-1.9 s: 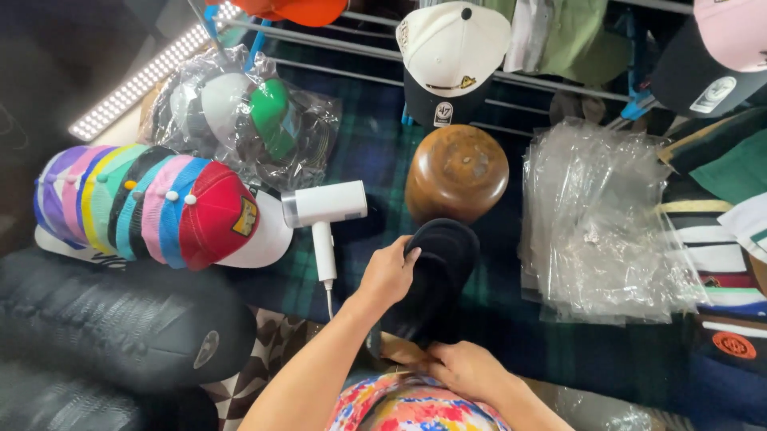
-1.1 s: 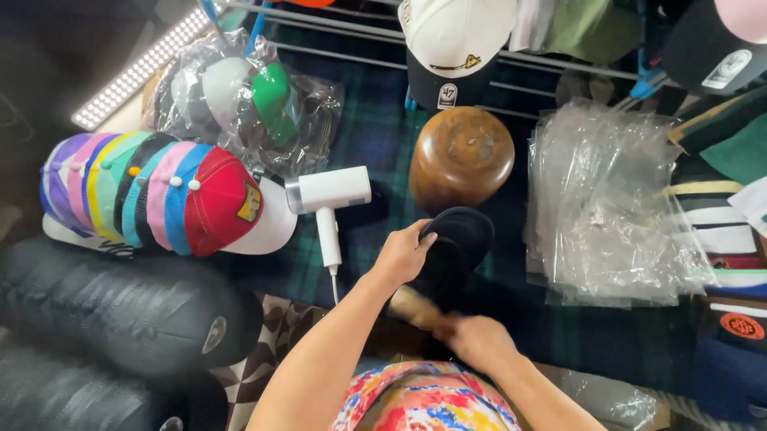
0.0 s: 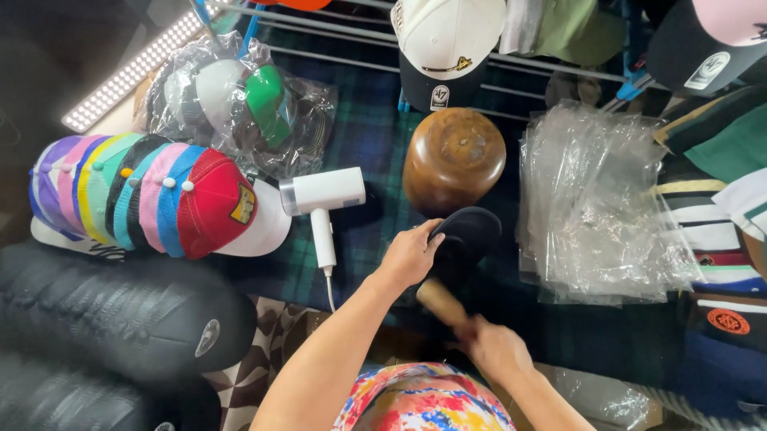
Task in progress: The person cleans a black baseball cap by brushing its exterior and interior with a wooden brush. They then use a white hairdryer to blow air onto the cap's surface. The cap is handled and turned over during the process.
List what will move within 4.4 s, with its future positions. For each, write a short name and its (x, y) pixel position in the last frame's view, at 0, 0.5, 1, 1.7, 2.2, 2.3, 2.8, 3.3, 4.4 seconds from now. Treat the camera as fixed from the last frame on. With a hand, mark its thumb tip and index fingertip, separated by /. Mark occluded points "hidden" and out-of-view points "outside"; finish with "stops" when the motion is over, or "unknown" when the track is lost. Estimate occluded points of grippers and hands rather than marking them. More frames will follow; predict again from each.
wooden brush: (443, 304) (438, 290) (437, 267) (420, 309) (434, 320) (458, 280) (431, 307) (415, 317) (409, 323)
left hand: (441, 234)/(446, 223) (436, 229)/(440, 219) (433, 227)/(436, 217) (438, 223)/(441, 215) (447, 234)/(451, 219) (448, 237)/(454, 219) (450, 241)/(456, 223) (440, 232)/(445, 222) (427, 224)/(429, 217)
right hand: (457, 339)/(467, 333) (451, 314)/(463, 312) (446, 294)/(458, 293) (441, 332)/(455, 332) (456, 340)/(461, 331) (472, 311)/(476, 306) (454, 332)/(450, 321) (434, 337)/(448, 332) (428, 337)/(439, 335)

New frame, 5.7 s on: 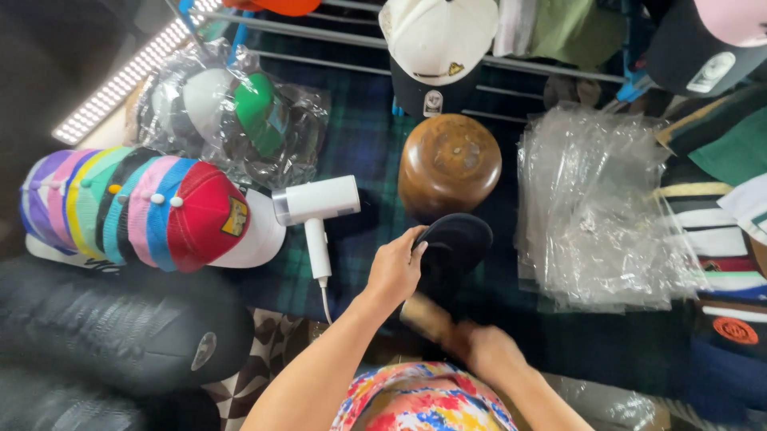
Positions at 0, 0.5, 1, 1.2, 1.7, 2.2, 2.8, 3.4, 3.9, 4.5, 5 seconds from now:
black baseball cap: (448, 254) (397, 248) (403, 271) (407, 290) (409, 277) (402, 278) (404, 283) (412, 296) (414, 276) (425, 284) (428, 273)
wooden brush: (428, 318) (464, 274) (417, 293) (457, 270) (434, 309) (420, 323) (423, 315) (472, 274) (452, 264) (443, 281) (413, 293)
left hand: (423, 243)/(429, 230) (361, 251)/(350, 239) (367, 304)/(368, 294) (367, 312)/(346, 300) (375, 316)/(372, 315) (368, 316)/(364, 314) (369, 321)/(369, 317) (375, 328)/(373, 310) (377, 306)/(357, 287) (400, 323)/(400, 313) (400, 320)/(381, 305)
right hand: (446, 344)/(461, 347) (479, 307)/(489, 329) (437, 326)/(436, 319) (466, 298)/(476, 306) (451, 338)/(457, 342) (436, 345)/(448, 354) (440, 340)/(455, 346) (480, 297)/(494, 314) (472, 295)/(473, 278) (464, 302)/(467, 310) (435, 320)/(428, 301)

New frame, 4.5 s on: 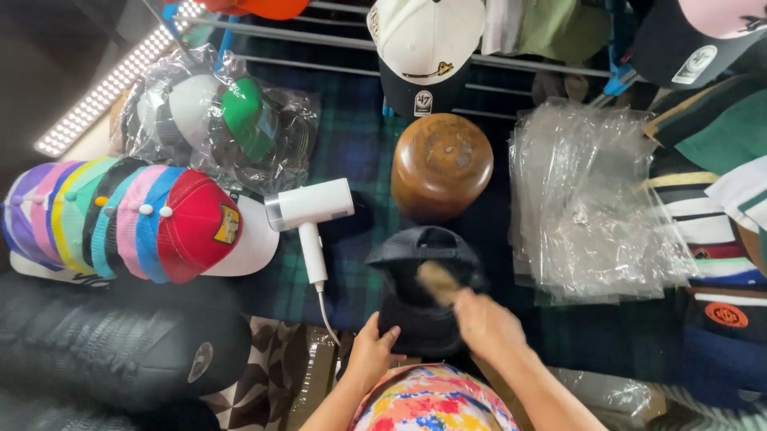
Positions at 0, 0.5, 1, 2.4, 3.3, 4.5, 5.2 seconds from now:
wooden brush: (440, 284) (410, 297) (452, 274) (464, 260) (416, 292) (454, 265) (419, 305)
left hand: (398, 328)/(398, 318) (398, 325)/(378, 309) (391, 322)/(374, 308) (380, 322)/(375, 317) (391, 331)/(389, 322) (374, 327)/(372, 316) (373, 301)/(365, 305)
right hand: (461, 304)/(465, 312) (433, 323)/(425, 304) (469, 306)/(476, 299) (474, 285)/(489, 291) (435, 308)/(428, 296) (468, 295)/(466, 285) (437, 326)/(441, 325)

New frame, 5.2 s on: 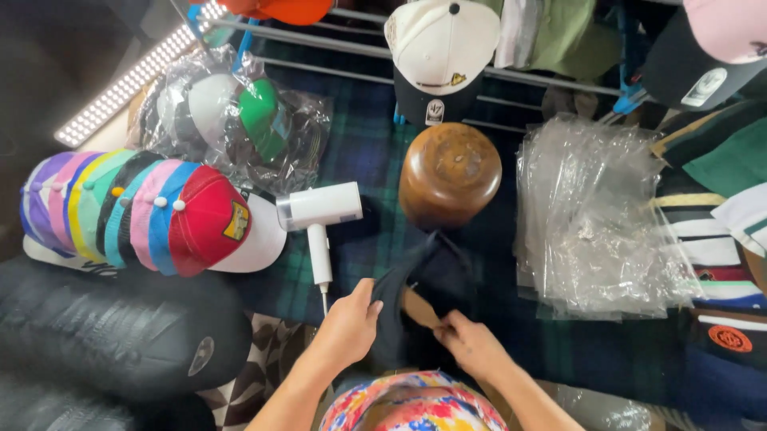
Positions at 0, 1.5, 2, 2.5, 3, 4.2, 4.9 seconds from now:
black baseball cap: (422, 293) (419, 262) (431, 263) (421, 284) (429, 288) (445, 306) (464, 295)
wooden brush: (421, 310) (444, 295) (414, 304) (400, 349) (411, 359) (473, 251) (407, 322)
left hand: (377, 303)/(368, 306) (386, 264)/(373, 265) (398, 268)/(386, 259) (405, 241)/(394, 242) (410, 241)/(398, 245) (409, 320)/(402, 312) (409, 337)/(420, 321)
right hand: (438, 331)/(442, 331) (459, 325)/(467, 334) (429, 326)/(430, 316) (429, 365)/(432, 362) (434, 373)/(444, 376) (474, 280)/(482, 299) (434, 342)/(446, 350)

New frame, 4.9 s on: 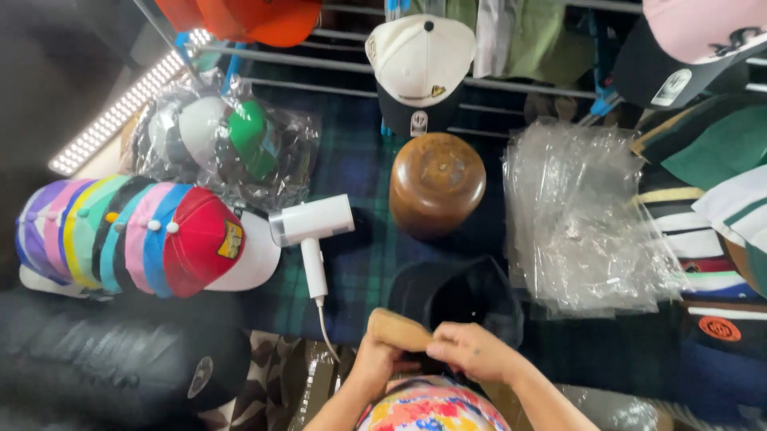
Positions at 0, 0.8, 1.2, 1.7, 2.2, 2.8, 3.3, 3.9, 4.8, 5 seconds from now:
black baseball cap: (458, 302) (429, 290) (418, 282) (415, 297) (386, 288) (410, 295) (433, 286) (440, 210) (435, 219) (432, 259)
wooden brush: (401, 332) (447, 314) (489, 302) (472, 292) (477, 335) (485, 280) (490, 284) stops
round wooden hat block: (436, 184) (436, 184) (436, 184) (436, 184) (436, 184) (436, 184) (436, 184) (436, 184) (436, 192) (432, 237)
left hand: (405, 346)/(415, 330) (380, 301)/(386, 301) (390, 321)/(381, 312) (385, 335)/(384, 324) (346, 324)/(344, 309) (393, 359)/(417, 343) (355, 234)/(362, 215) (395, 179)/(399, 165) (386, 166)/(398, 171) (383, 214)/(396, 214)
right hand: (429, 350)/(441, 357) (470, 339)/(484, 353) (498, 332)/(505, 358) (485, 310)/(497, 335) (500, 362)/(501, 363) (484, 280)/(470, 291) (484, 237)/(484, 230) (496, 180)/(506, 174) (481, 177)/(458, 189) (483, 231)/(461, 238)

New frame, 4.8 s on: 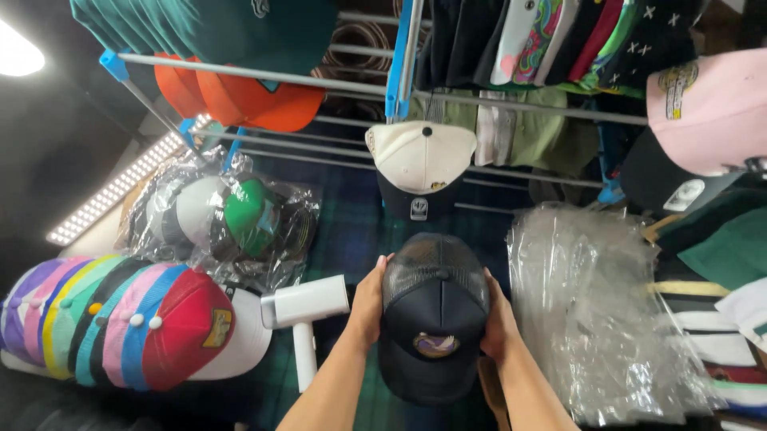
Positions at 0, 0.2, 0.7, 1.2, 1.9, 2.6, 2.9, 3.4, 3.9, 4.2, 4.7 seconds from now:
black baseball cap: (434, 317) (428, 365) (426, 377) (428, 368) (425, 363) (424, 370) stops
wooden brush: (491, 389) (491, 389) (491, 389) (491, 389) (494, 394) (454, 316) (408, 379) (407, 366) (430, 352) (412, 368) (430, 380)
round wooden hat block: (435, 287) (429, 340) (421, 361) stops
left hand: (384, 256)/(397, 255) (378, 309)/(393, 303) (378, 414)/(380, 398) (383, 402)/(384, 400) (375, 410)/(364, 392) (438, 427)/(465, 418) (453, 422)/(457, 402) (455, 414)/(456, 404) (453, 413)/(455, 409) (452, 419)/(454, 411) (455, 419)/(455, 408)
right hand: (484, 268)/(460, 275) (485, 326)/(462, 329) (464, 420)/(475, 394) (462, 407)/(472, 392) (501, 430)/(512, 429) (492, 339)/(484, 302) (462, 394)/(440, 358) (458, 385)/(442, 350) (470, 374)/(459, 339) (456, 381)/(439, 347) (473, 406)/(464, 365)

